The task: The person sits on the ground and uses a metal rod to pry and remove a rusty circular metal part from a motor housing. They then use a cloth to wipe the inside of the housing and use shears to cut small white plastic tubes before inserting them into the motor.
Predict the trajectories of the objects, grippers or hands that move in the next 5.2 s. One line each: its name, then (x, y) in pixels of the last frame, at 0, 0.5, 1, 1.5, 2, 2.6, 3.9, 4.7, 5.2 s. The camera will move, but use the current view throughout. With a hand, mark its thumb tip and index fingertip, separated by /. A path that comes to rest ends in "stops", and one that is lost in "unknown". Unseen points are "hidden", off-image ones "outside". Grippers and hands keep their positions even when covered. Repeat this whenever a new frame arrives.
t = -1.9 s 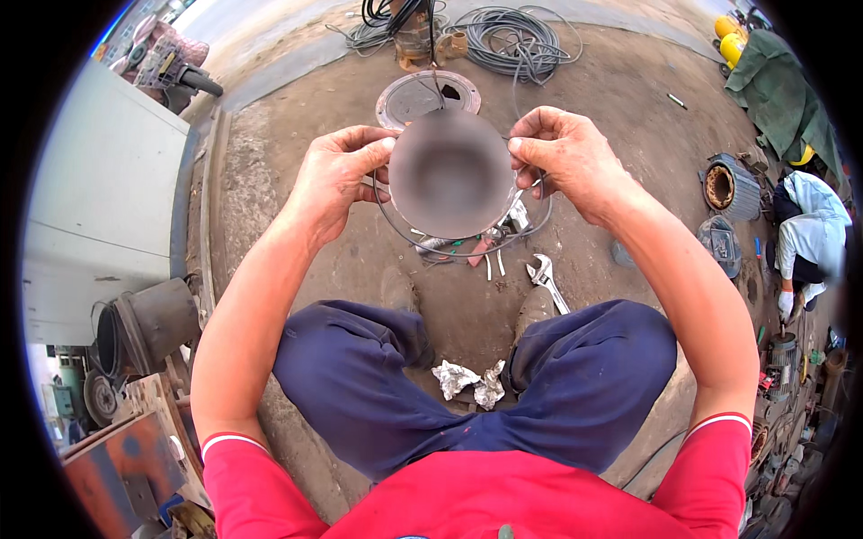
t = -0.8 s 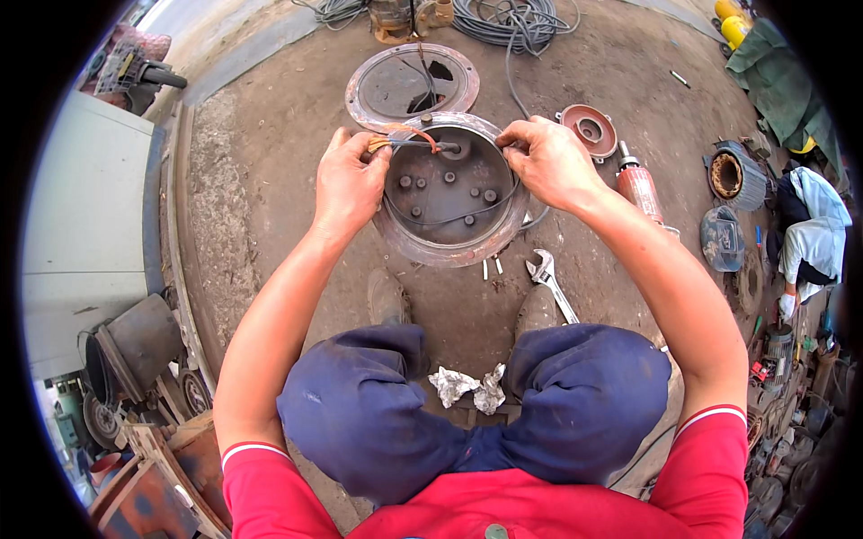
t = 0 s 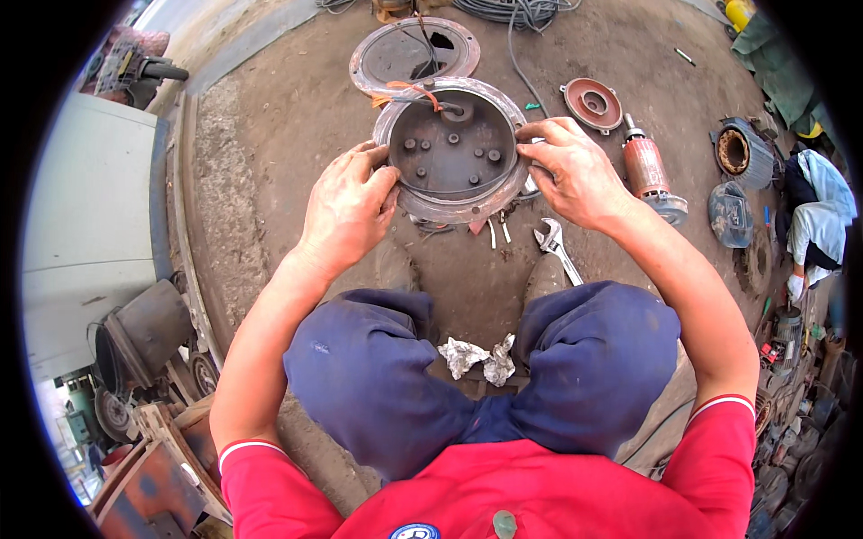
left hand: (388, 189)/(391, 174) (393, 200)/(398, 186) (397, 219)/(419, 201) (418, 238)/(448, 212) (426, 251)/(460, 213) (407, 239)/(446, 213) (410, 205)/(396, 160) (406, 164)/(399, 120) (599, 342)/(641, 272)
right hand: (538, 168)/(526, 151) (540, 180)/(524, 164) (541, 193)/(513, 177) (531, 208)/(511, 188) (513, 225)/(494, 208) (539, 222)/(503, 200) (512, 156)/(515, 115) (506, 146)/(500, 103) (536, 190)/(485, 181)

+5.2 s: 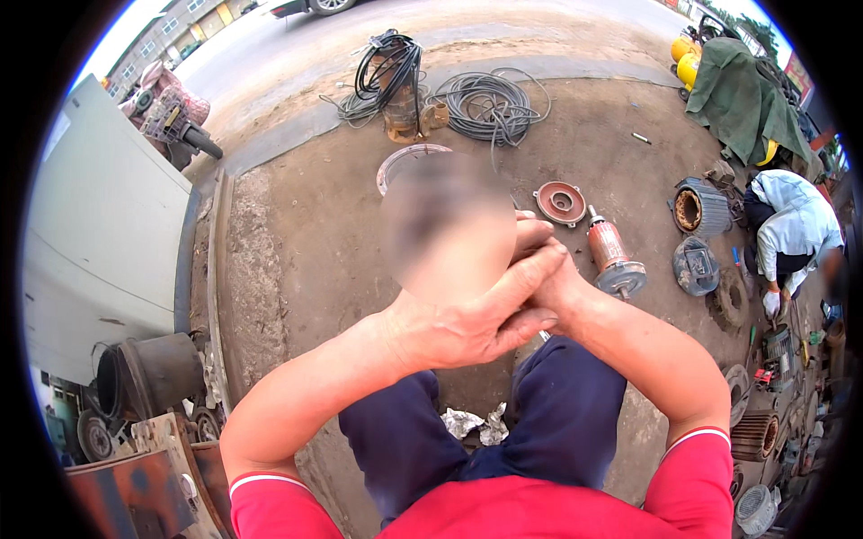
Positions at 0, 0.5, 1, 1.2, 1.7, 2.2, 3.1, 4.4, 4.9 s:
bunch of white plastic tubes: (494, 314) (494, 314) (494, 314) (494, 314) (494, 314) (494, 314) (491, 308) (569, 302) (573, 314)
short cable with orange and blue wire ends: hidden hidden (452, 185) (454, 167) (440, 174) (447, 193) (435, 175) stops
left hand: (535, 311)/(543, 262) (512, 265)/(514, 213) (453, 190)/(450, 178) (453, 174)/(451, 166) (440, 180)/(436, 173) (462, 165)/(460, 165) (354, 330)/(353, 318) (568, 301)/(564, 305) (568, 311)/(566, 311)
right hand: (497, 245)/(471, 244) (638, 229)/(607, 194) (504, 282)/(494, 274) (547, 223)/(536, 214) (552, 209)/(543, 200) (578, 214)/(568, 208) (486, 328)/(492, 324) (559, 315)/(560, 316) (565, 330)/(562, 328)

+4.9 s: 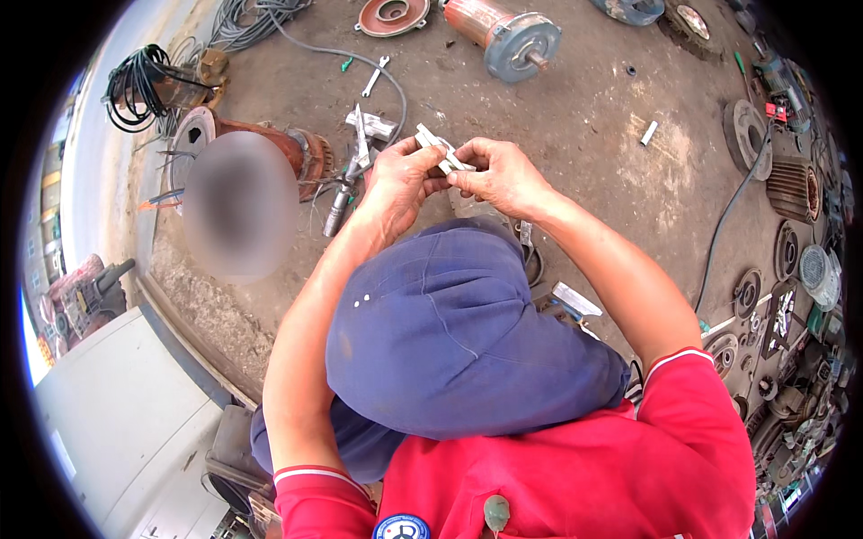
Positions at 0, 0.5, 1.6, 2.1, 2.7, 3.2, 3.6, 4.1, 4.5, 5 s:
bunch of white plastic tubes: (441, 151) (466, 181) (368, 126) hidden hidden (203, 221) (172, 186) (196, 152) (169, 211) (302, 269)
large black-handled shears: hidden hidden hidden hidden hidden (627, 108) outside (317, 102) (369, 165) (396, 281)
left hand: (440, 146)/(442, 145) (461, 190)/(463, 157) (366, 121)/(374, 115) (188, 210)/(190, 164) (175, 209)/(185, 199) (194, 232)/(201, 218) (172, 190)/(176, 185) (196, 155)/(199, 153) (152, 213)/(159, 206) (280, 308)/(286, 292)
right hand: (452, 173)/(453, 167) (471, 182)/(466, 177) (540, 252)/(551, 256) (552, 247)/(557, 248) (579, 257)/(582, 252) (614, 142)/(615, 130) (403, 7)/outside (319, 239)/(338, 154) (352, 272)/(375, 196) (402, 333)/(402, 284)

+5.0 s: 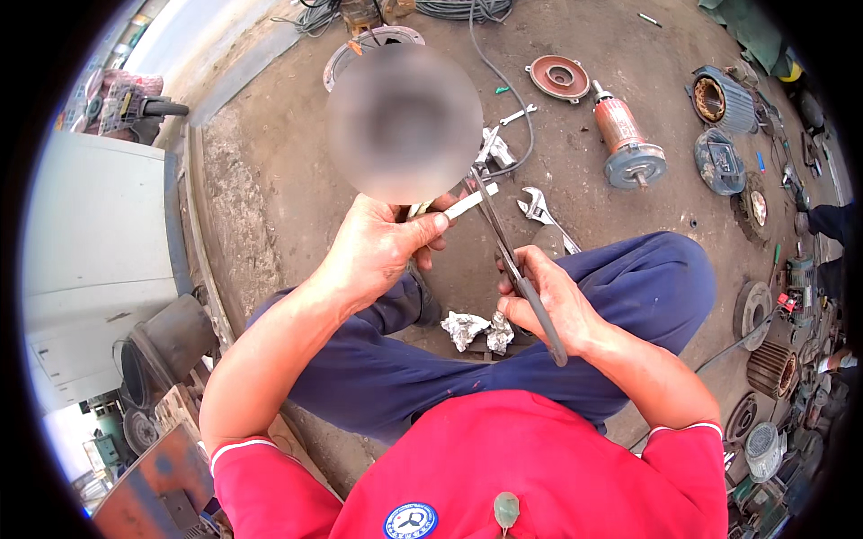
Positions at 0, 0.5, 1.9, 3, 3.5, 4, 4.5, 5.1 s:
bunch of white plastic tubes: (445, 208) (453, 239) (440, 248) (445, 275) (434, 257) (431, 246) (420, 230) (441, 227)
large black-handled shears: (512, 264) (505, 288) (508, 291) (503, 307) (523, 287) (524, 282) (518, 277) (504, 244)
left hand: (452, 217)/(452, 211) (452, 256)/(455, 248) (446, 259)/(451, 262) (458, 280)/(467, 286) (441, 257)/(461, 255) (442, 241)/(453, 242) (428, 222)/(439, 222) (442, 207)/(458, 204)
right hand: (499, 303)/(506, 270) (491, 317)/(506, 307) (505, 324)/(510, 298) (499, 333)/(510, 324) (504, 316)/(508, 305) (502, 314)/(507, 298) (499, 316)/(507, 299) (447, 291)/(485, 256)

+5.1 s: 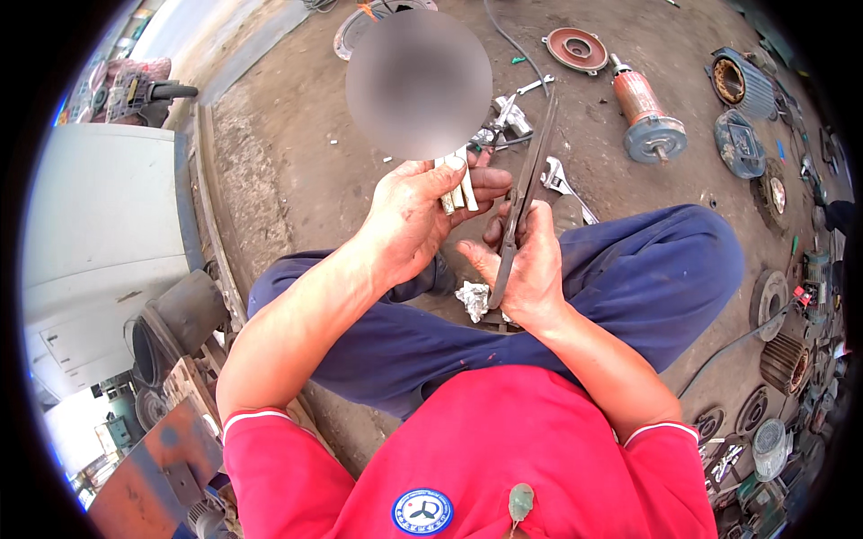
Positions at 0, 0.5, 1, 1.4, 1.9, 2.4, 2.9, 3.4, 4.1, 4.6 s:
bunch of white plastic tubes: (456, 182) (453, 184) (453, 183) (448, 179) (467, 232) (458, 242) (344, 45) (364, 36) (348, 55) (288, 73)
large black-handled shears: (522, 202) (503, 193) (509, 195) (520, 204) (535, 248) (543, 265) (512, 245) (506, 268) (513, 247) (483, 238)
left hand: (456, 160)/(473, 159) (449, 157)/(465, 151) (452, 161)/(472, 153) (460, 168)/(470, 168) (481, 236)/(485, 245) (470, 234)/(474, 247) (355, 39)/(358, 39) (376, 31)/(376, 34) (354, 51)/(359, 61) (296, 67)/(304, 70)
right hand: (461, 250)/(502, 215) (452, 220)/(494, 189) (463, 213)/(500, 191) (485, 231)/(509, 206) (527, 288)/(537, 266) (529, 296)/(545, 290) (521, 260)/(542, 238) (526, 272)/(544, 248) (524, 267)/(514, 244) (422, 91)/(413, 84)

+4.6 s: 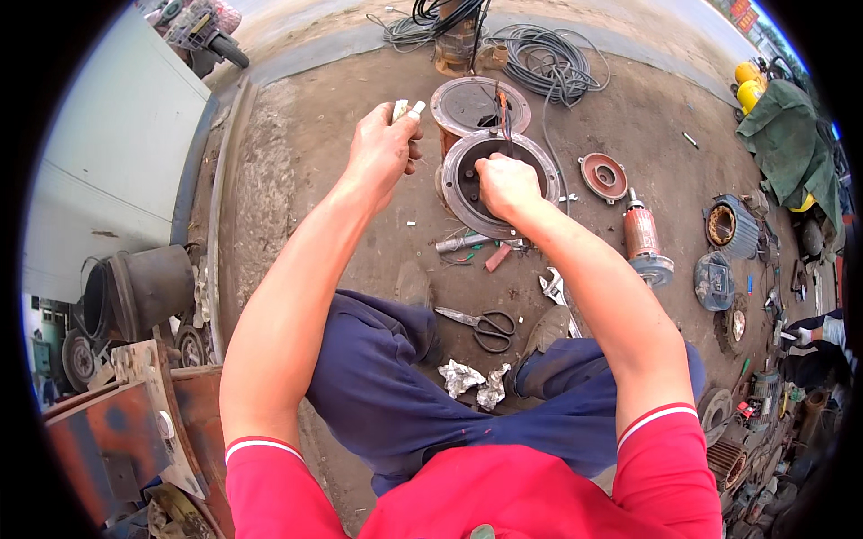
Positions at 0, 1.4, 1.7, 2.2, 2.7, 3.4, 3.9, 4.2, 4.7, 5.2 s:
bunch of white plastic tubes: (407, 113) (484, 169) (502, 164) (466, 110) (480, 116) (470, 128) (490, 125) (494, 125) (490, 120) (486, 116)
single white plastic tube: hidden (505, 163) (536, 151) (542, 121) (538, 119) (500, 107) (513, 114) (528, 114) (533, 109) (519, 123)
short cable with orange and blue wire ends: (504, 113) (504, 113) (504, 113) (491, 129) (487, 140) (488, 137) (495, 142) (501, 141) stops
left hand: (420, 114)/(420, 118) (494, 159)/(501, 169) (515, 155)/(518, 168) (479, 115)/(473, 118) (479, 124)/(474, 115) (480, 129)/(480, 127) (497, 129)/(496, 127) (502, 130)/(497, 133) (502, 124)/(498, 128) (501, 121)/(499, 126)
right hand: (491, 183)/(485, 173) (502, 170)/(492, 173) (540, 144)/(531, 150) (542, 122)/(541, 114) (530, 126)/(525, 121) (505, 120)/(488, 110) (501, 124)/(492, 117) (512, 121)/(508, 119) (516, 113)/(514, 114) (514, 124)/(513, 114)

